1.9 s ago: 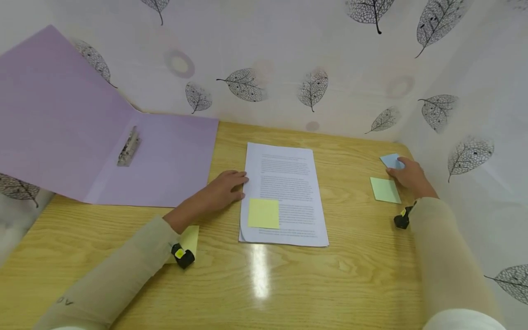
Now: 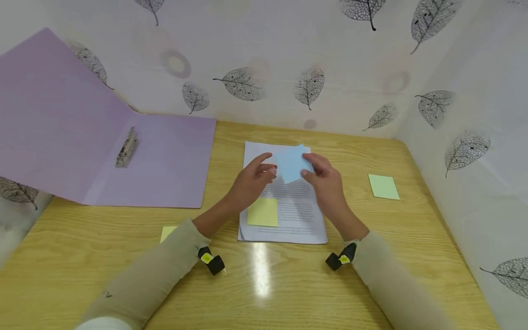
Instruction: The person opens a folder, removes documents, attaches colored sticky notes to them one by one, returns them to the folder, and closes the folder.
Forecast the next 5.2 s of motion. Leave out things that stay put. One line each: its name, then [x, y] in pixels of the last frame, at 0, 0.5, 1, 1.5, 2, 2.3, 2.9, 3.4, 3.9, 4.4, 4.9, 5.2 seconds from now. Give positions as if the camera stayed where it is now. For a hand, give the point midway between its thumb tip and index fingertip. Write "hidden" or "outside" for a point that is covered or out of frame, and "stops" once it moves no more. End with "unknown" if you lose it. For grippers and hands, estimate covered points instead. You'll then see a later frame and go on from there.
blue sticky note pad: [293, 164] [279, 171] [278, 174] [280, 184] [281, 185] [283, 190] [282, 189] [279, 185] [274, 180] [270, 172] [269, 168] [272, 172]
single blue sticky note: hidden hidden hidden [281, 173] [283, 172] [286, 181] [288, 182] [288, 179] [287, 172] [291, 167] [297, 159] [318, 148]
left hand: [273, 160] [269, 160] [270, 163] [271, 167] [275, 171] [279, 176] [276, 174] [271, 171] [268, 166] [262, 159] [258, 156] [263, 160]
right hand: [302, 163] [284, 172] [279, 178] [288, 177] [291, 168] [284, 175] [288, 176] [291, 174] [296, 172] [300, 168] [309, 160] [329, 151]

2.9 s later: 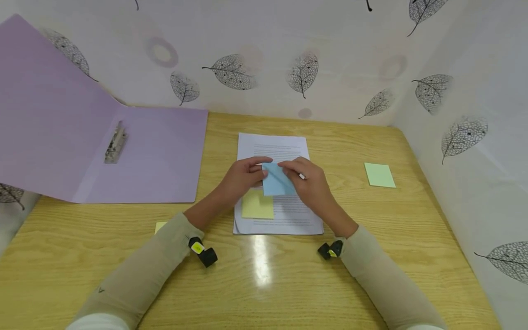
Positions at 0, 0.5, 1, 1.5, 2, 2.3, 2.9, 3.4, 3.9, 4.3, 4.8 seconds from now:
blue sticky note pad: [276, 182] [273, 179] [267, 173] [263, 165] [261, 161] [265, 165] [288, 171] [243, 172] [166, 197] [118, 226] [111, 235]
single blue sticky note: [282, 175] [282, 171] [281, 165] [285, 159] [291, 151] [313, 139] [312, 139] [305, 142] [301, 145] stops
left hand: [270, 166] [265, 163] [261, 158] [255, 152] [251, 148] [256, 153] [280, 158] [231, 159] [150, 180] [105, 208] [90, 216]
right hand: [282, 169] [285, 167] [290, 164] [295, 160] [304, 152] [324, 142] [324, 142] [316, 145] [312, 148] stops

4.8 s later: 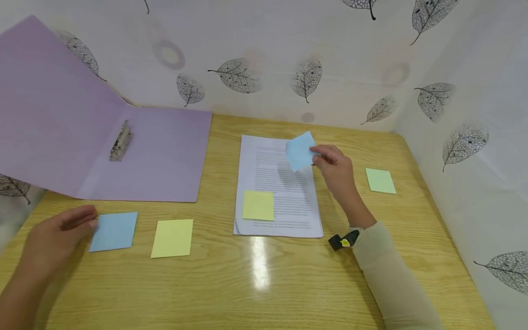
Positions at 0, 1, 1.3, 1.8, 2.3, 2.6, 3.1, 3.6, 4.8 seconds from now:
single blue sticky note: [301, 151] [289, 162] [284, 164] [288, 170] [287, 172] [289, 174] [290, 178] stops
left hand: [95, 212] [283, 154] [281, 152] [277, 158] [277, 157] [279, 160] [279, 165] stops
right hand: [311, 153] [289, 164] [285, 163] [298, 158] [301, 157] [302, 159] [299, 164] [298, 167] [300, 161]

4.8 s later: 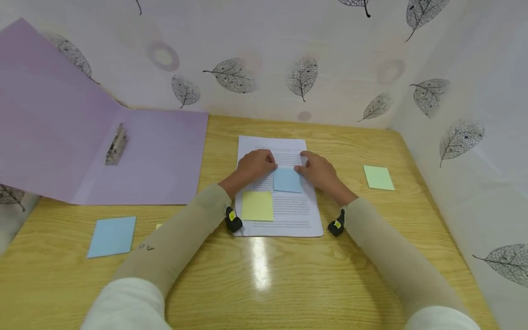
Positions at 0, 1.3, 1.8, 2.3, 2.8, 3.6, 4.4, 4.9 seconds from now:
printed white page: [276, 193] [276, 193] [276, 193] [276, 193] [275, 184] [277, 183] [275, 184] [266, 172]
left hand: [274, 166] [274, 187] [269, 195] [268, 228] [270, 221] [259, 198] [259, 204] [250, 191]
right hand: [298, 160] [301, 161] [305, 176] [308, 188] [310, 187] [311, 181] [309, 185] [306, 188]

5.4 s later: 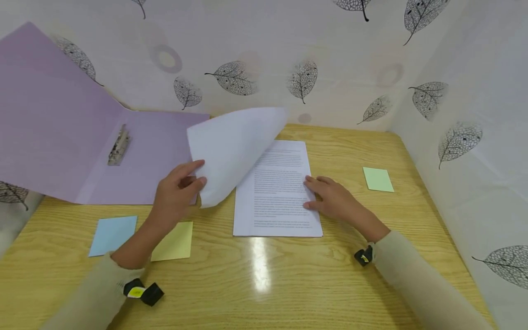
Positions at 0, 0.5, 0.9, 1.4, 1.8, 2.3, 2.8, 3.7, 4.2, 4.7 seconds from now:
printed white page: [231, 148] [194, 148] [184, 155] stops
green sticky note pad: [378, 179] [378, 179] [378, 179] [378, 179] [378, 179] [378, 179] [378, 179] [378, 179] [377, 179] [366, 182]
left hand: [204, 170] [151, 169] [137, 173] [123, 176] [183, 173] [243, 195] stops
right hand: [305, 193] [305, 193] [305, 193] [305, 193] [305, 193] [305, 192] [305, 191] [371, 169] [375, 175] [368, 169]

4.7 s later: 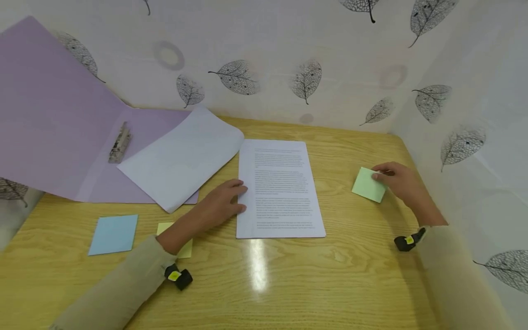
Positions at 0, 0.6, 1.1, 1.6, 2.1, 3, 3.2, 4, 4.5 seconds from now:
green sticky note pad: [370, 184] [285, 184] [272, 176] [272, 180] [272, 189] [278, 193] [276, 191] [251, 174] [117, 202]
single green sticky note: hidden hidden hidden hidden [277, 176] [285, 188] [285, 185] [292, 163] [307, 170]
left hand: [246, 197] [279, 174] [263, 161] [265, 166] [266, 167] [272, 176] [269, 173] [239, 161] [100, 187]
right hand: [371, 171] [292, 169] [284, 171] [276, 183] [287, 175] [281, 180] [285, 175] [302, 162] [316, 169]

